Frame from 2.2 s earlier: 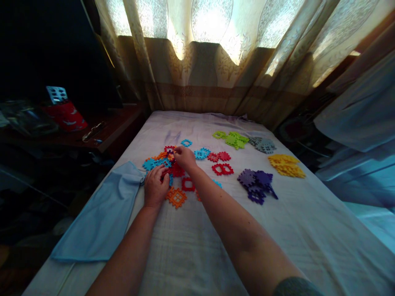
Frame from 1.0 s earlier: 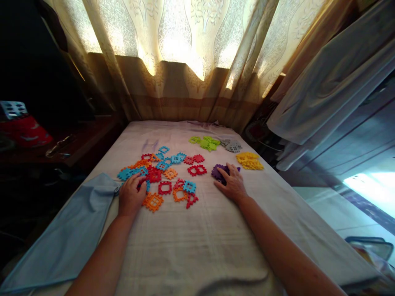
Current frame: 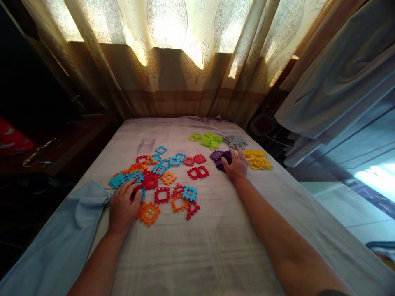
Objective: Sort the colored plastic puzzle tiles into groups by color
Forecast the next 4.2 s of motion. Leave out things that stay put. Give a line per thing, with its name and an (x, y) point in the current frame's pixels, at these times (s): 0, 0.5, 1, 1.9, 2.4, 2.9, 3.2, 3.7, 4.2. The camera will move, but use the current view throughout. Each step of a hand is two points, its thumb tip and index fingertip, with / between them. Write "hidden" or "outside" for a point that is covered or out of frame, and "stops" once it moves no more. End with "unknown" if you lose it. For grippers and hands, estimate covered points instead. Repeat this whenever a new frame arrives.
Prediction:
pile of red, orange and blue tiles: (161, 178) (161, 178) (161, 178) (161, 177) (158, 185) (165, 190) stops
left hand: (139, 191)/(141, 186) (139, 190)/(141, 185) (139, 191)/(141, 186) (146, 191)/(148, 187) (137, 188)/(134, 179) (139, 187)/(134, 178) (137, 187)/(135, 179) (143, 187)/(139, 179) (140, 185)/(133, 178)
right hand: (223, 157)/(229, 150) (219, 160)/(229, 152) (214, 160)/(224, 150) (179, 171)/(177, 168) (137, 158)/(139, 149) (141, 173)/(140, 170) (160, 156)/(160, 150) (180, 163)/(178, 161) (193, 202)/(194, 193)

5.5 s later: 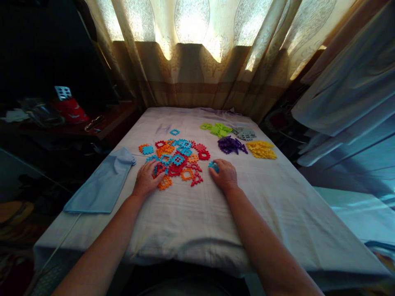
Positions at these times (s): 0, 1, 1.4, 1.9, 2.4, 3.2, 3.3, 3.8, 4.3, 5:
red triangular tile: hidden (147, 164) (140, 164) stops
blue square frame tile: hidden hidden hidden hidden (155, 171) (189, 177) (191, 176) (228, 163) (221, 167) (221, 167)
left hand: (163, 173)/(160, 163) (149, 167)/(148, 159) (144, 167)/(143, 160) (172, 174)/(159, 159) (159, 174)/(159, 172) (184, 183)/(189, 179) (184, 184)/(188, 177) (177, 179)/(182, 174) (178, 181)/(182, 177) (179, 169)/(178, 163)
right hand: (211, 168)/(212, 163) (217, 169)/(217, 165) (217, 169)/(217, 165) (218, 169)/(217, 166) (220, 167)/(219, 163) (194, 175)/(192, 177) (196, 173)/(195, 175) (234, 162)/(232, 166) (231, 165)/(230, 165) (230, 167)/(229, 167)

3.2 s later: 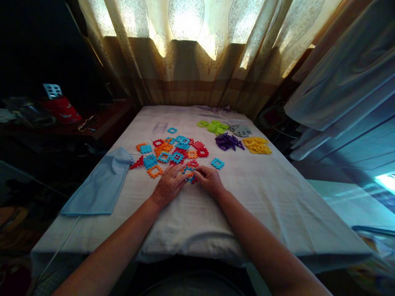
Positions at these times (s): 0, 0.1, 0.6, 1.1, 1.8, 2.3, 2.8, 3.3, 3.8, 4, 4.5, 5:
blue square frame tile: (189, 174) (191, 173) (226, 159) (220, 163) (220, 163) (220, 163) (220, 163) hidden hidden hidden hidden hidden
blue cutout tile: (177, 157) (177, 157) (177, 157) (177, 157) (178, 159) (184, 162) (193, 168) (215, 160) (216, 164) stops
left hand: (184, 181)/(189, 176) (184, 181)/(189, 174) (178, 177)/(182, 171) (178, 178)/(182, 174) (179, 166)/(177, 160) (182, 169)/(182, 160) (190, 175)/(191, 164) (186, 172)/(189, 162) (171, 164)/(173, 156) (164, 162)/(164, 154) (167, 163)/(166, 157) (167, 163)/(167, 162)
right hand: (194, 172)/(192, 174) (196, 169)/(195, 172) (232, 158)/(230, 162) (229, 161)/(228, 161) (228, 163)/(227, 163) (227, 161)/(225, 160) (199, 170)/(197, 165) (220, 161)/(218, 158) (223, 162)/(222, 160) stops

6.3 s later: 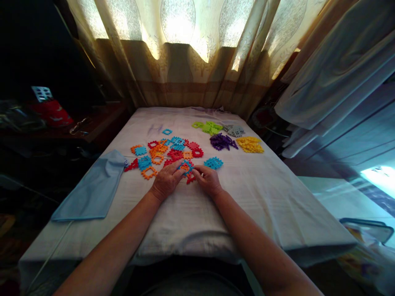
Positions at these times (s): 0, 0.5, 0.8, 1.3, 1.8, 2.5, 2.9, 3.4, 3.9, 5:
blue square frame tile: (186, 168) (193, 164) (215, 157) (217, 161) (216, 162) hidden hidden hidden hidden hidden
left hand: (183, 176)/(185, 171) (182, 176)/(187, 170) (179, 174)/(184, 168) (176, 173)/(180, 170) (174, 172)/(178, 169) (156, 167)/(155, 160) (154, 168)/(154, 161) (152, 168)/(153, 164) (151, 169)/(153, 165) (149, 168)/(150, 165)
right hand: (193, 171)/(190, 169) (199, 166)/(198, 169) (221, 159)/(219, 162) (224, 161)/(223, 164) stops

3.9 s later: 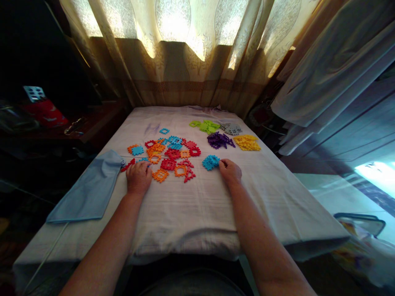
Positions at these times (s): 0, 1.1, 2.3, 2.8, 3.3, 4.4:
left hand: (149, 168)/(151, 165) (146, 168)/(147, 165) (149, 167)/(150, 163) (169, 172)/(172, 169) (166, 171)/(167, 167) (176, 153)/(169, 145)

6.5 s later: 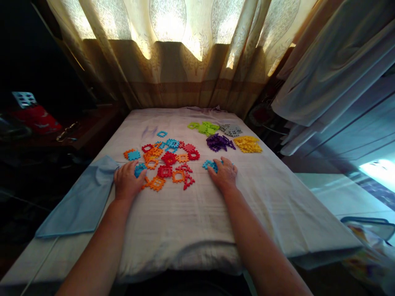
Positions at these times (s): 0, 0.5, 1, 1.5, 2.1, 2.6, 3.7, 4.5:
blue square frame tile: (139, 169) (144, 164) (181, 179) (218, 159) (215, 164) (215, 164) hidden hidden
solid blue square tile: hidden (135, 175) (135, 175) (135, 175) (138, 174) (138, 173) (175, 185) (223, 166)
left hand: (144, 169)/(139, 162) (148, 169)/(140, 159) (180, 186)/(180, 169) (160, 173)/(160, 164) (139, 176)/(136, 171) (139, 175)/(136, 166) (172, 180)/(175, 172) (177, 185)/(178, 176)
right hand: (210, 167)/(213, 161) (212, 164)/(210, 161) (186, 178)/(184, 170) (221, 159)/(222, 156) (226, 161)/(225, 158) (226, 162)/(224, 159) (182, 180)/(178, 179) (231, 159)/(230, 159)

